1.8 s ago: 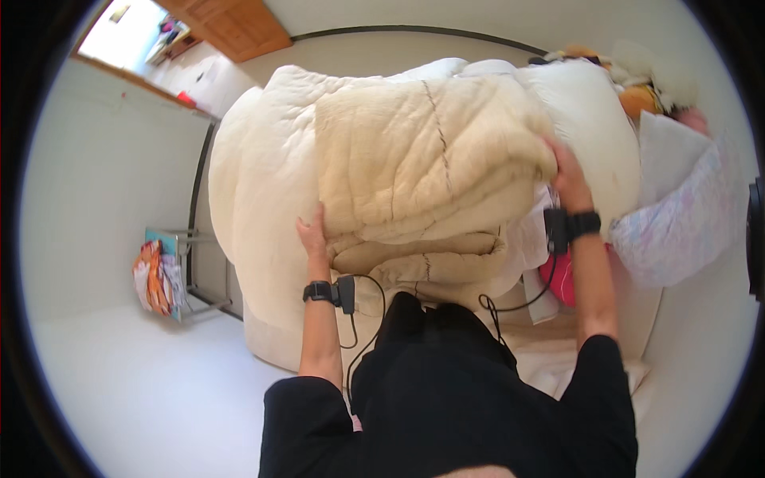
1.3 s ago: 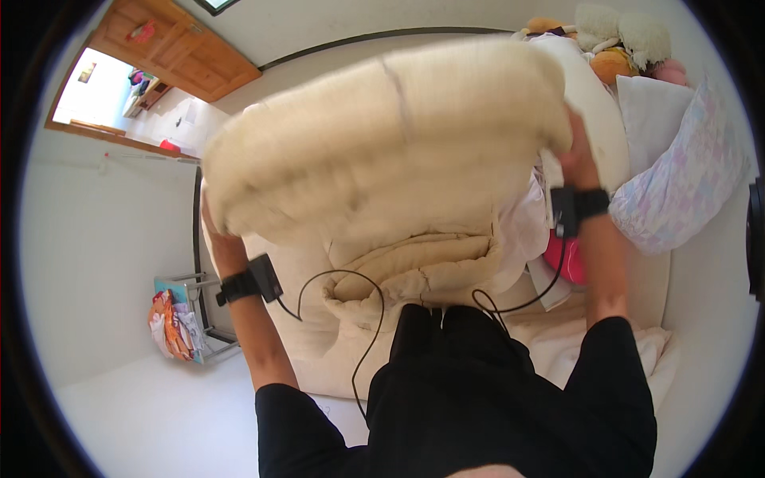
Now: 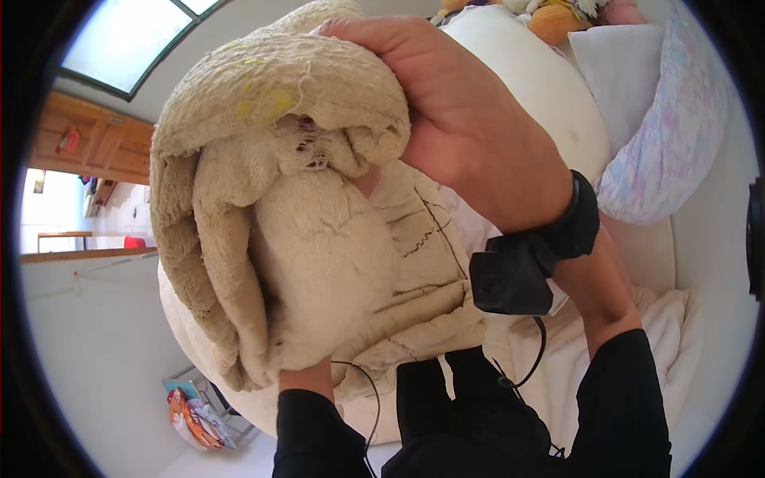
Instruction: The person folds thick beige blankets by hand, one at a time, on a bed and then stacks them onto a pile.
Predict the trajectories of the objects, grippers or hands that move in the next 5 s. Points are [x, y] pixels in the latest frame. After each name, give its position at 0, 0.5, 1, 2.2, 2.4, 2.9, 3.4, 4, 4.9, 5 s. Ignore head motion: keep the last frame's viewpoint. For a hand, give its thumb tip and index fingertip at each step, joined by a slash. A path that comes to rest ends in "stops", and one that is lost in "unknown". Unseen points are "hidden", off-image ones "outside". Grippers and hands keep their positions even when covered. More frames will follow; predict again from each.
thick yellowish-beige blanket: [281, 197] [336, 211] [343, 221] [339, 240] stops
beige blanket with crisscross stitching: [412, 329] [412, 329] [412, 329] [412, 329] [412, 329] [413, 342] [420, 362] [408, 378] [407, 385] [410, 383]
left hand: [230, 280]/[224, 262] [328, 247]/[329, 242] [278, 359]/[288, 338] [337, 415]/[334, 410] [363, 413]/[344, 406] [362, 393]/[344, 385] [377, 421]/[368, 410] [361, 430]/[352, 421] stops
right hand: [333, 23]/[295, 42] [424, 119]/[402, 113] [452, 186]/[436, 187] [523, 310]/[518, 293] [500, 317]/[497, 296] [478, 308]/[483, 290] [504, 343]/[509, 330] [483, 356]/[484, 338] [450, 370]/[449, 351] [457, 369]/[456, 352]

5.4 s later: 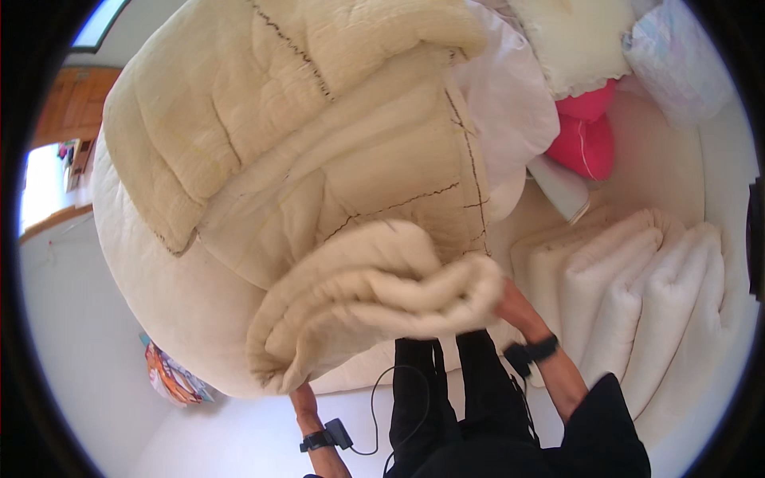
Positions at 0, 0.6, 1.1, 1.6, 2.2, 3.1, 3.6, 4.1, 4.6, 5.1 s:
beige blanket with crisscross stitching: [371, 301] [394, 259] [403, 264] [389, 261] [422, 322] [413, 288] [371, 273] [327, 105] [209, 103] [274, 112]
left hand: [306, 370]/[295, 359] [311, 299]/[305, 290] [313, 323]/[308, 315] [326, 326]/[316, 314] [331, 389]/[337, 372] [339, 361]/[340, 344] [174, 343]/[191, 324] [208, 187]/[164, 180] [123, 250]/[121, 244] [158, 152]/[160, 155]
right hand: [476, 298]/[469, 281] [495, 236]/[495, 224] [490, 251]/[493, 224] [487, 260]/[483, 237] [538, 296]/[522, 282] [527, 237]/[509, 245] [600, 91]/[550, 113] outside unknown

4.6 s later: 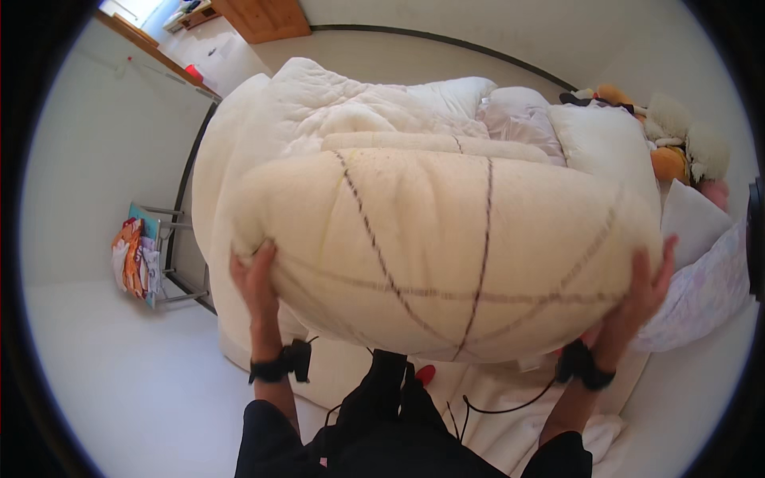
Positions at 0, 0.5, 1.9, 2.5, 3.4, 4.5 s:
beige blanket with crisscross stitching: [445, 251] [424, 215] [457, 224] [475, 234] hidden [447, 236]
pale blue mat with red lining: [531, 371] [531, 371] [531, 371] [531, 371] [531, 371] [564, 403]
left hand: [273, 240]/[264, 225] [330, 171]/[323, 168] [326, 159]/[313, 150] [470, 193]/[488, 161] unknown
right hand: [641, 248]/[662, 233] [539, 168]/[553, 173] [428, 204]/[448, 200] [461, 250]/[461, 239] [531, 349]/[531, 349] [505, 405]/[506, 400]

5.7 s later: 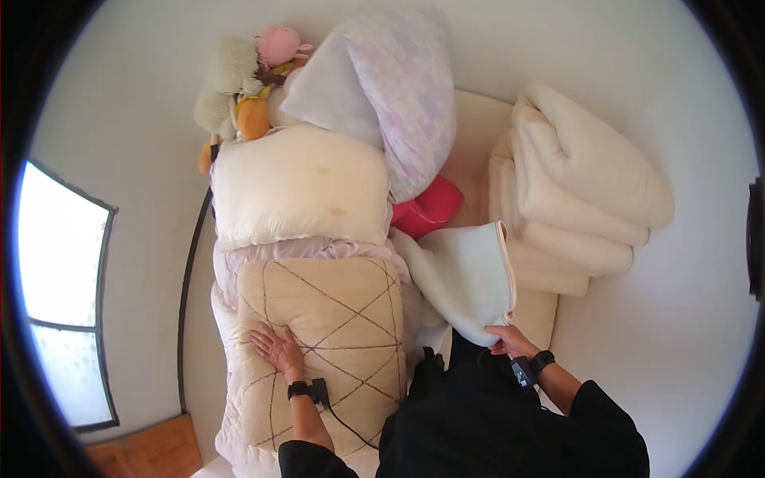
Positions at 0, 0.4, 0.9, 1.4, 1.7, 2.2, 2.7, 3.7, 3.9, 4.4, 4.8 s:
thick yellowish-beige blanket: hidden hidden hidden [220, 375] [220, 375] hidden hidden hidden hidden [488, 319] [569, 309]
beige blanket with crisscross stitching: [320, 347] [323, 345] [313, 352] [303, 349] [299, 358] [321, 338] [342, 346] [335, 344] [311, 314] [525, 392] [585, 389]
pale blue mat with red lining: [466, 277] [464, 266] [476, 255] [451, 278] stops
left hand: [285, 330]/[259, 324] [288, 328]/[261, 323] [289, 327]/[261, 323] [292, 349]/[261, 340] [286, 392]/[259, 395] [248, 331]/[247, 329] [276, 347]/[282, 341] [273, 364]/[273, 353] [270, 371]/[266, 358] [412, 391]/[399, 349] [535, 363]/[522, 349]
right hand: [488, 327]/[487, 331] [483, 309]/[483, 316] [508, 271]/[528, 269] [326, 352]/[326, 337] [322, 360]/[325, 345] [326, 349]/[331, 336] [339, 359]/[338, 344] [416, 334]/[405, 336] [395, 328]/[386, 329] [539, 367]/[527, 363] [592, 388]/[582, 387]

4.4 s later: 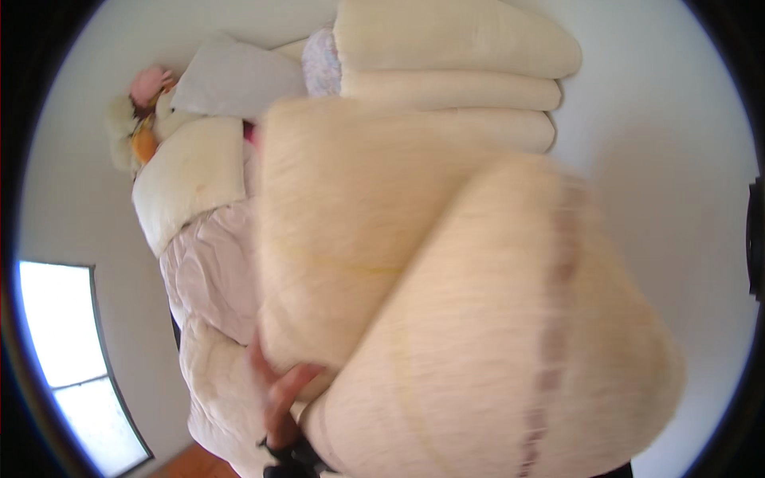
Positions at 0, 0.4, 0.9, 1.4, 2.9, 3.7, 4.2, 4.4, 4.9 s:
thick yellowish-beige blanket: [359, 215] [534, 212] hidden hidden hidden hidden hidden hidden hidden
beige blanket with crisscross stitching: [502, 335] [585, 310] [471, 291] [475, 245] [487, 246] [488, 275] stops
large cream-white quilt: [221, 388] [221, 388] [221, 388] [221, 388] [221, 388] [221, 388] [221, 388] [221, 388] outside
left hand: [317, 368]/[294, 311] [510, 292]/[489, 278] [439, 352]/[437, 350] [475, 314]/[479, 311] [462, 273]/[452, 255] [459, 383]/[443, 380] outside outside [344, 470]/outside
right hand: [519, 296]/[502, 294] [592, 307]/[580, 308] [531, 244]/[526, 248] [480, 228]/[484, 217] [521, 263]/[526, 251] [572, 295]/[571, 286] [568, 289]/[571, 289] [576, 284]/[579, 286] [603, 299]/[606, 297]

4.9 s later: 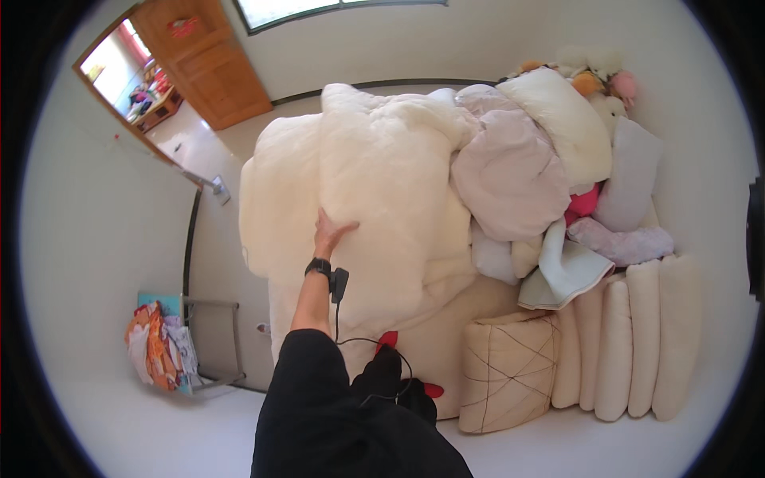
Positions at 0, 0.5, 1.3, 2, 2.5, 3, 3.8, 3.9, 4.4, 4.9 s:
large cream-white quilt: [371, 203] [352, 204] [365, 200] [343, 216] [341, 216] [355, 209] [367, 197] [360, 197] [371, 205] [382, 212]
left hand: [353, 225]/[322, 209] [408, 255]/[399, 229] [394, 269]/[383, 235] [309, 308]/[308, 313] [359, 296]/[371, 309] [358, 302]/[374, 307] [395, 144]/[359, 134] [385, 153]/[361, 149] [401, 299]/[383, 287] [383, 303]/[381, 300]
right hand: outside [505, 470]/outside [478, 467]/[474, 471] [503, 435]/[495, 445] [541, 418]/[536, 427] [527, 441]/[523, 449] [526, 442]/[520, 451] [522, 444]/[517, 453] [541, 367]/[539, 375] [455, 206]/[449, 201]

